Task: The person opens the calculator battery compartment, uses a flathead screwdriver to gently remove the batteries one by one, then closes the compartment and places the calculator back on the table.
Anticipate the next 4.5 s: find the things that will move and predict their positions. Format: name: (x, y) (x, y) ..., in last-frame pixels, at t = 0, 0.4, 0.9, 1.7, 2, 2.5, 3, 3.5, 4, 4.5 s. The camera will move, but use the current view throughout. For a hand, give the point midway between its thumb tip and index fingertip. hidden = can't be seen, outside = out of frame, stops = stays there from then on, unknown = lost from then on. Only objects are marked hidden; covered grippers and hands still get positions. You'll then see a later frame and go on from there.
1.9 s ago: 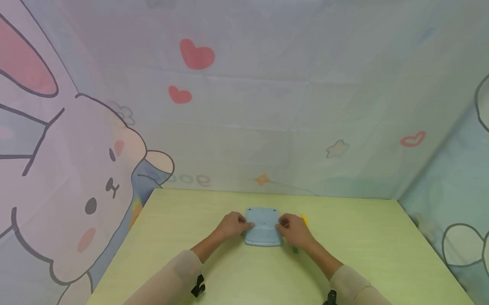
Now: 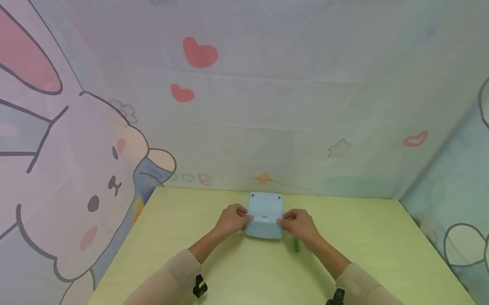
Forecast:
left hand: (248, 211) (248, 209) (250, 209) (249, 208) (248, 207) (244, 201) stops

